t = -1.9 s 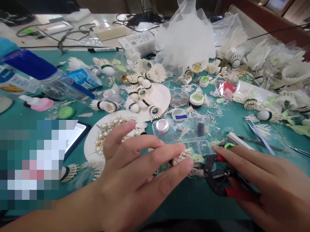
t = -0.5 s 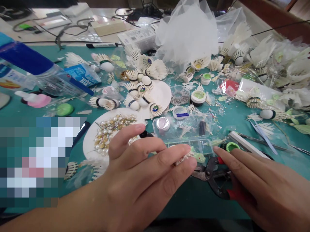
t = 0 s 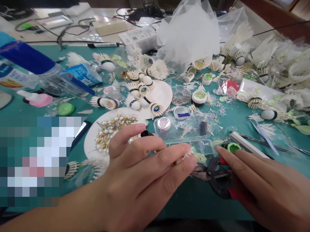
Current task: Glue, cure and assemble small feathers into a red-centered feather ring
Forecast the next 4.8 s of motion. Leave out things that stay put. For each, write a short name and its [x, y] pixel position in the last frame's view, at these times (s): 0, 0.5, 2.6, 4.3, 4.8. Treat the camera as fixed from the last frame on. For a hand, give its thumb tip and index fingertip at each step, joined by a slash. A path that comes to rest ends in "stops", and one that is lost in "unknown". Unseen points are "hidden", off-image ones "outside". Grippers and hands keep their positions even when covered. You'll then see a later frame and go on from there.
left hand: [167, 169]/[189, 164] [166, 174]/[192, 171] [171, 171]/[191, 166] [176, 176]/[195, 170] [166, 168]/[191, 168]

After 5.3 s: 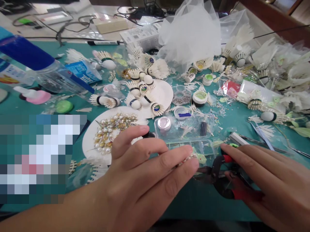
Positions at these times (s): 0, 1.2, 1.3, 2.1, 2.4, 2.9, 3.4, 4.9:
red-centered shuttlecock base ring: [187, 160] [128, 144] [126, 146] [159, 169] [159, 168] [165, 170] [164, 168] [165, 166]
red-handled pliers: [225, 177] [250, 128] [252, 124] [242, 115] [242, 115] [243, 116] [240, 115] [256, 100]
right hand: [239, 180]/[219, 151] [246, 136]/[246, 110] [246, 131]/[247, 107] [244, 128]/[245, 101] [244, 128]/[245, 102] [246, 127]/[245, 105] [244, 128]/[244, 103] [251, 110]/[260, 97]

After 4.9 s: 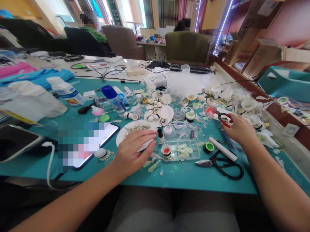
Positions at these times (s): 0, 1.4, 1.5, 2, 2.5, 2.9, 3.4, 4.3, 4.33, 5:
red-handled pliers: [224, 119] [242, 135] [254, 141] [271, 148] [261, 148] [265, 148] [264, 151] [262, 155] stops
strip of white feathers: hidden hidden hidden hidden hidden hidden hidden [199, 165] [195, 169] [175, 175]
left hand: [153, 141]/[158, 138] [156, 151]/[161, 151] [156, 149]/[160, 149] [158, 149]/[163, 151] [158, 149]/[162, 153] [156, 148]/[160, 152] [157, 149]/[160, 153] [165, 176]/[171, 159] [168, 178]/[173, 163] [166, 174]/[167, 175]
right hand: [221, 124]/[227, 117] [237, 139]/[239, 130] [249, 145]/[250, 138] [262, 148]/[267, 140] [254, 147]/[264, 141] [258, 146]/[268, 140] [255, 131]/[258, 127] [220, 183]/[201, 166] [218, 186]/[197, 174] [175, 209]/[182, 161]

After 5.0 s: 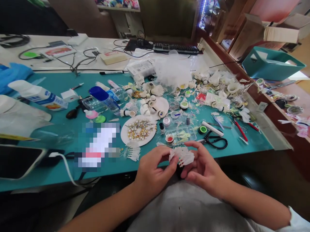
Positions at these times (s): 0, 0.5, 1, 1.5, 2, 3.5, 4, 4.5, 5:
black scissors: [212, 140] [212, 140] [212, 140] [212, 140] [212, 140] [225, 152] [196, 180] [195, 177] [194, 174]
strip of white feathers: [182, 156] [178, 161] [177, 170] [179, 172] [174, 167] [174, 156] [177, 153] [179, 154] [183, 153]
left hand: [175, 156]/[176, 157] [179, 166]/[181, 145] [183, 163]/[183, 154] [182, 159]/[181, 160] [182, 155]/[178, 162] [169, 145]/[172, 148] [172, 148]/[174, 148] [173, 150]/[176, 149] [175, 151]/[178, 151]
right hand: [187, 175]/[184, 145] [184, 161]/[185, 146] [185, 165]/[179, 144] [184, 155]/[190, 135] [192, 150]/[187, 140] [219, 164]/[203, 143] [195, 186]/[180, 197] [192, 170]/[180, 189] [185, 168]/[179, 185]

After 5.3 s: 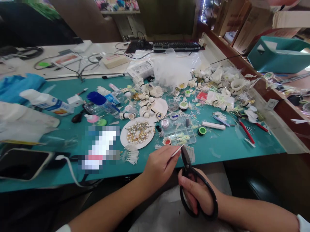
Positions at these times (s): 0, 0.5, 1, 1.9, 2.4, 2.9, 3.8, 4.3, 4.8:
black scissors: [194, 180] [222, 147] [221, 130] [223, 135] [224, 136] [229, 137] [225, 141] [225, 138] [226, 138]
strip of white feathers: [189, 155] [215, 123] [221, 118] [223, 116] stops
left hand: [177, 151]/[182, 149] [212, 119]/[208, 118] [223, 113]/[220, 106] [213, 113]/[209, 107] [213, 115]/[209, 109] [211, 115]/[206, 110] [214, 119]/[209, 116] [212, 119]/[208, 114] [211, 119]/[207, 114]
right hand: [178, 174]/[178, 186] [212, 139]/[211, 148] [214, 119]/[210, 126] [221, 119]/[214, 132] [224, 118]/[213, 133] [227, 120]/[216, 134] [216, 126]/[212, 140] [217, 122]/[217, 137] [215, 123]/[218, 138]

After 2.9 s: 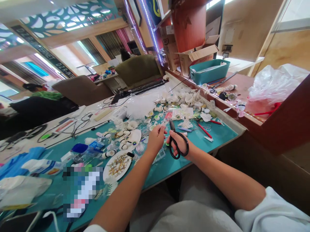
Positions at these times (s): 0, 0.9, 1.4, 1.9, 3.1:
black scissors: [177, 140] [176, 144] [177, 142] [178, 141] [192, 146]
left hand: [168, 128]/[166, 125] [169, 130]/[167, 129] [169, 130]/[167, 128] [169, 130]/[167, 127] [173, 124]/[172, 124]
right hand: [168, 128]/[167, 142] [163, 135]/[165, 147] [167, 132]/[167, 144] [165, 133]/[170, 143] [190, 152]/[190, 143]

